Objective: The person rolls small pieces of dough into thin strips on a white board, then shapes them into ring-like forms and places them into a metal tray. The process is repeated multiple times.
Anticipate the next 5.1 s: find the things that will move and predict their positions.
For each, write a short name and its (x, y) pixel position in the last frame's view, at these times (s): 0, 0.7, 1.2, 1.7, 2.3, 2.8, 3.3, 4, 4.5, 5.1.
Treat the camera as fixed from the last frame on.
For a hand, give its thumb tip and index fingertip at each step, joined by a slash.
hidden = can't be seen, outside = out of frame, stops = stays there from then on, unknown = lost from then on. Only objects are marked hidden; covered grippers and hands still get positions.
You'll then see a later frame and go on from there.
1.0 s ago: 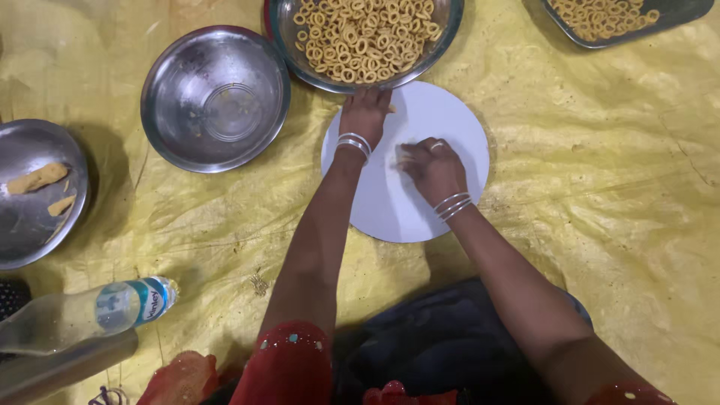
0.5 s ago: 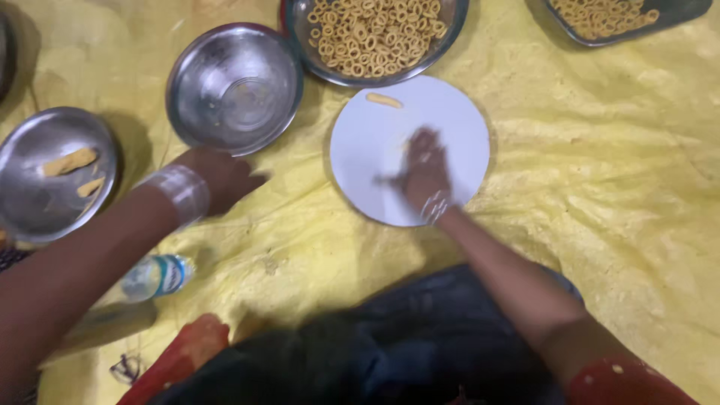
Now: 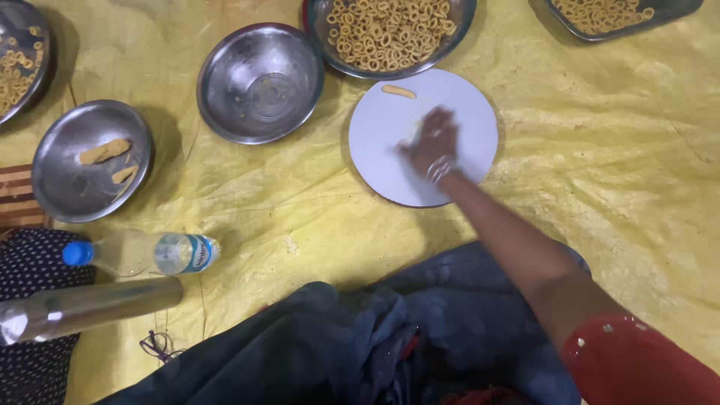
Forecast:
small yellow dough piece: (409, 125) (404, 122) hidden hidden hidden (402, 139) hidden hidden (395, 138) (400, 140)
left hand: (224, 263)/(237, 238) (195, 299)/(204, 267) (327, 193)/(326, 178) (370, 182)/(356, 125) (373, 170)/(355, 121) (369, 159)/(356, 122) (364, 162)/(357, 127) (362, 142)/(358, 126) stops
right hand: (397, 146)/(436, 110) (381, 154)/(409, 115) (381, 160)/(412, 122) (381, 159)/(409, 118) (379, 164)/(403, 119) (390, 145)/(413, 101) (393, 135)/(417, 95) (387, 167)/(390, 129) (385, 144)/(406, 94) (398, 129)/(425, 92)

